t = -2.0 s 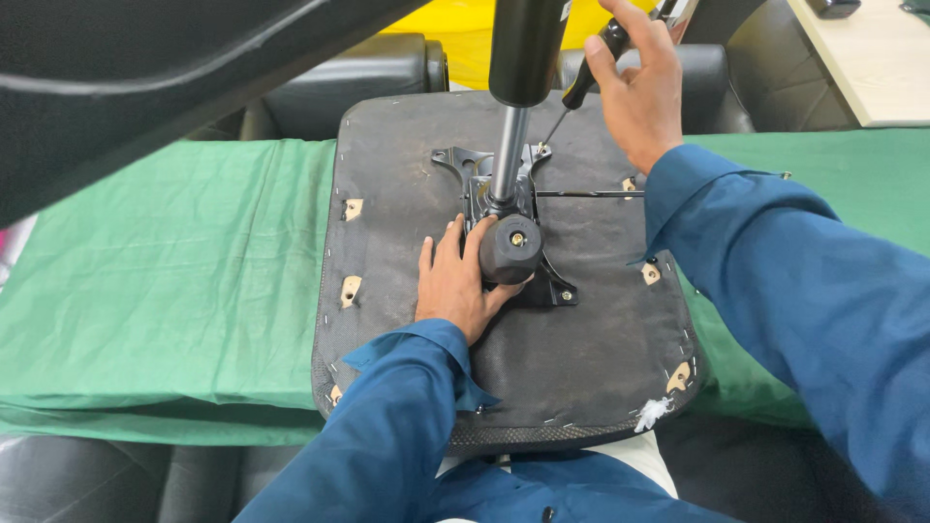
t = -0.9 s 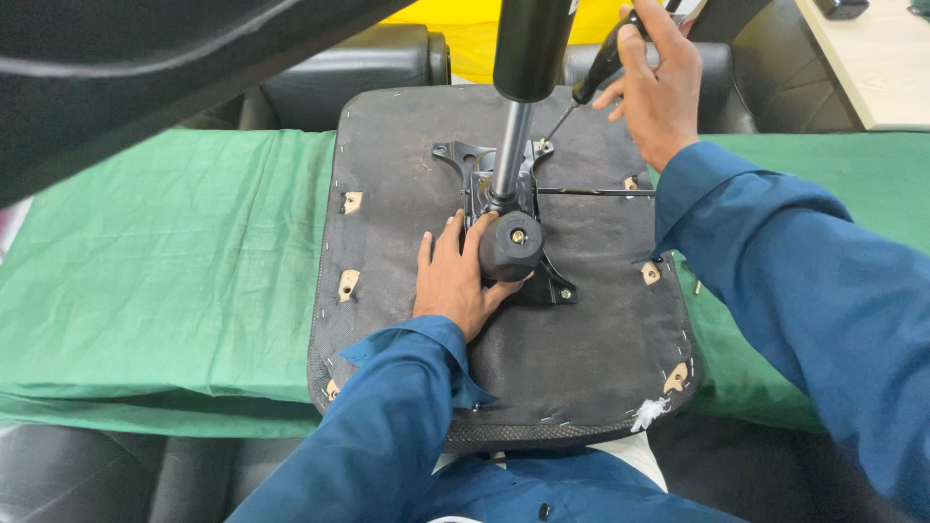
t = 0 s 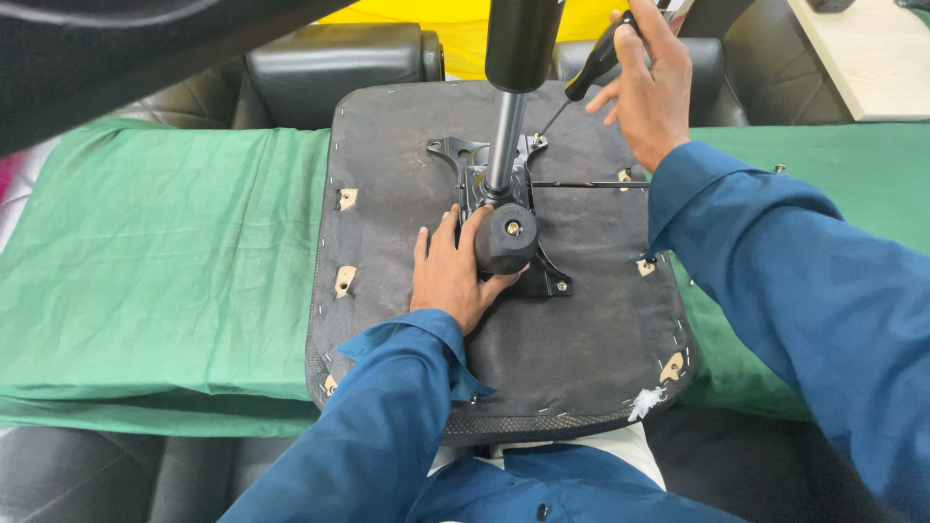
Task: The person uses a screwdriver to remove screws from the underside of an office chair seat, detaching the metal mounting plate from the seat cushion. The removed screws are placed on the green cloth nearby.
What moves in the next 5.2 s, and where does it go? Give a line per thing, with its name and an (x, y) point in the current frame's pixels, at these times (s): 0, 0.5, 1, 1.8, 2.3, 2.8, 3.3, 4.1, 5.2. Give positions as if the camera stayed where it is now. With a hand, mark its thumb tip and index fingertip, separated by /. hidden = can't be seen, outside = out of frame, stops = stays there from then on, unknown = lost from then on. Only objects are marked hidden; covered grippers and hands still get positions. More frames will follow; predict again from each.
right hand: (621, 34)/outside (619, 36)/outside (603, 34)/outside (584, 25)/outside (592, 26)/outside (606, 27)/outside (608, 23)/outside (611, 21)/outside (602, 25)/outside

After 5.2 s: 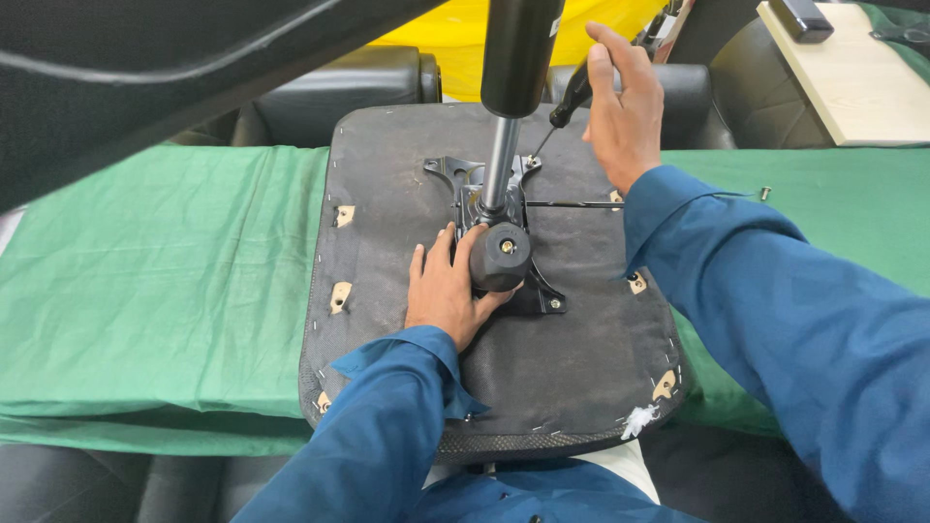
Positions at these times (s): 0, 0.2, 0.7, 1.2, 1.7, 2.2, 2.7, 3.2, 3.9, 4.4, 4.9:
right hand: (593, 54)/(591, 26) (585, 67)/(584, 27) (584, 56)/(581, 20) (601, 56)/(606, 10) (605, 66)/(608, 21) (604, 73)/(612, 20) (609, 68)/(612, 29) (602, 67)/(607, 26) (583, 64)/(589, 23) (590, 62)/(603, 15) (601, 57)/(608, 16)

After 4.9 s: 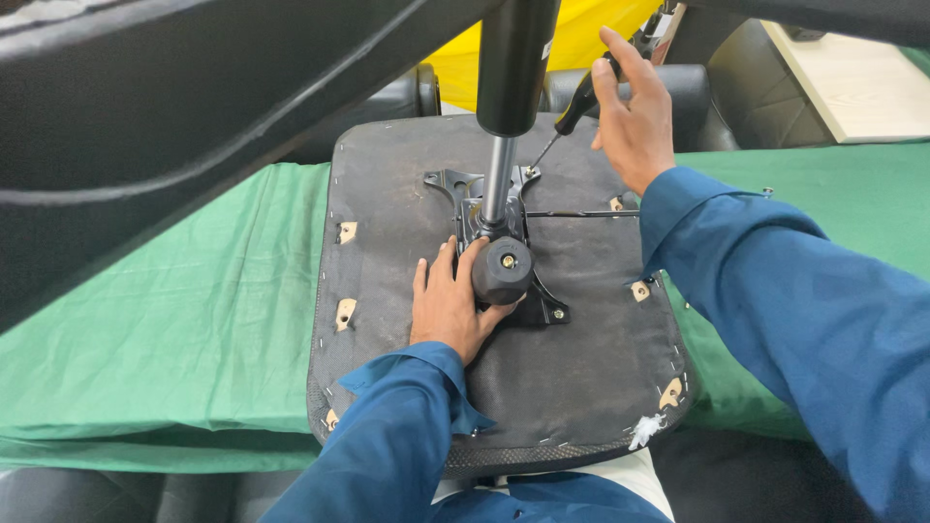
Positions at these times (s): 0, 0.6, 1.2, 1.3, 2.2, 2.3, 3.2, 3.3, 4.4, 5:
left hand: (517, 303)/(480, 238) (513, 307)/(476, 237) (475, 318)/(443, 263) stops
right hand: (598, 70)/(603, 29) (581, 84)/(586, 34) (570, 75)/(576, 35) (579, 68)/(585, 32) (586, 76)/(591, 35) (591, 79)/(596, 35) (577, 82)/(583, 31) (572, 82)/(578, 35) (589, 81)/(592, 38) (567, 80)/(572, 43)

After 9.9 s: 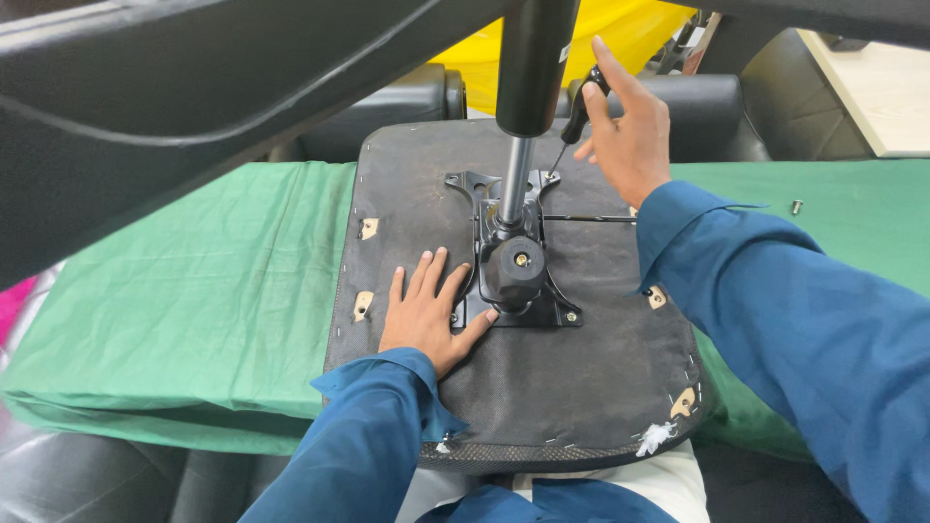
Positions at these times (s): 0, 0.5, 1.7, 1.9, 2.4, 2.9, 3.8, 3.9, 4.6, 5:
right hand: (588, 94)/(597, 45) (591, 88)/(606, 42) (598, 87)/(614, 43) (612, 91)/(631, 41) (598, 96)/(616, 41) (600, 99)/(622, 45) (609, 96)/(627, 48) (607, 98)/(624, 50) (581, 103)/(591, 62) (579, 104)/(608, 77)

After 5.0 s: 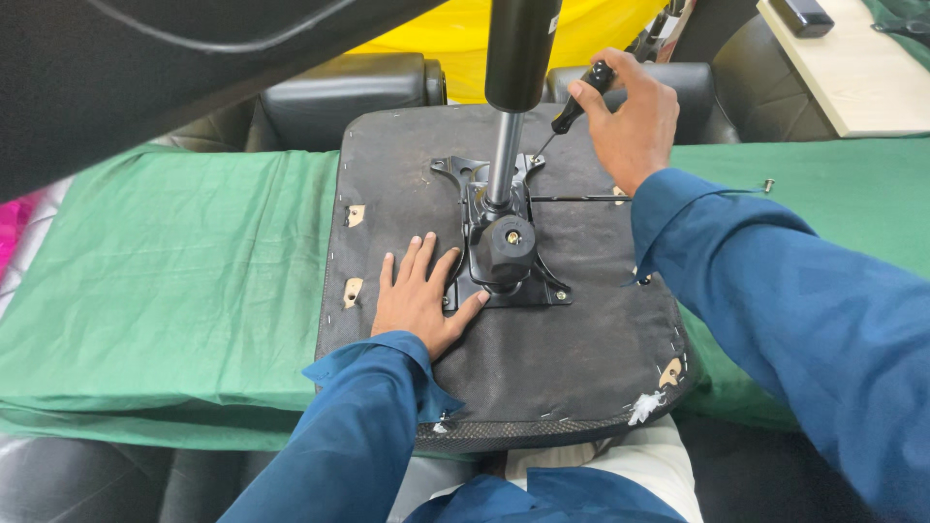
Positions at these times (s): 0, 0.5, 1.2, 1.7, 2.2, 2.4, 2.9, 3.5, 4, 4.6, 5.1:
black-handled screwdriver: (570, 112) (589, 146) (675, 185) (731, 246) (720, 291) (715, 284) stops
small metal screw: hidden hidden (680, 284) (680, 284) (680, 284) (680, 284) (680, 283) (676, 284) (680, 275) (672, 327) (664, 347)
right hand: (571, 87)/(599, 60) (588, 118)/(613, 125) (693, 165)/(678, 192) (735, 244)/(734, 249) (698, 302)/(730, 285) (688, 289)/(706, 274) (672, 289)/(680, 272) (675, 293)/(679, 276) (686, 270)/(687, 258) (678, 320)/(677, 305) (670, 359)/(669, 339)

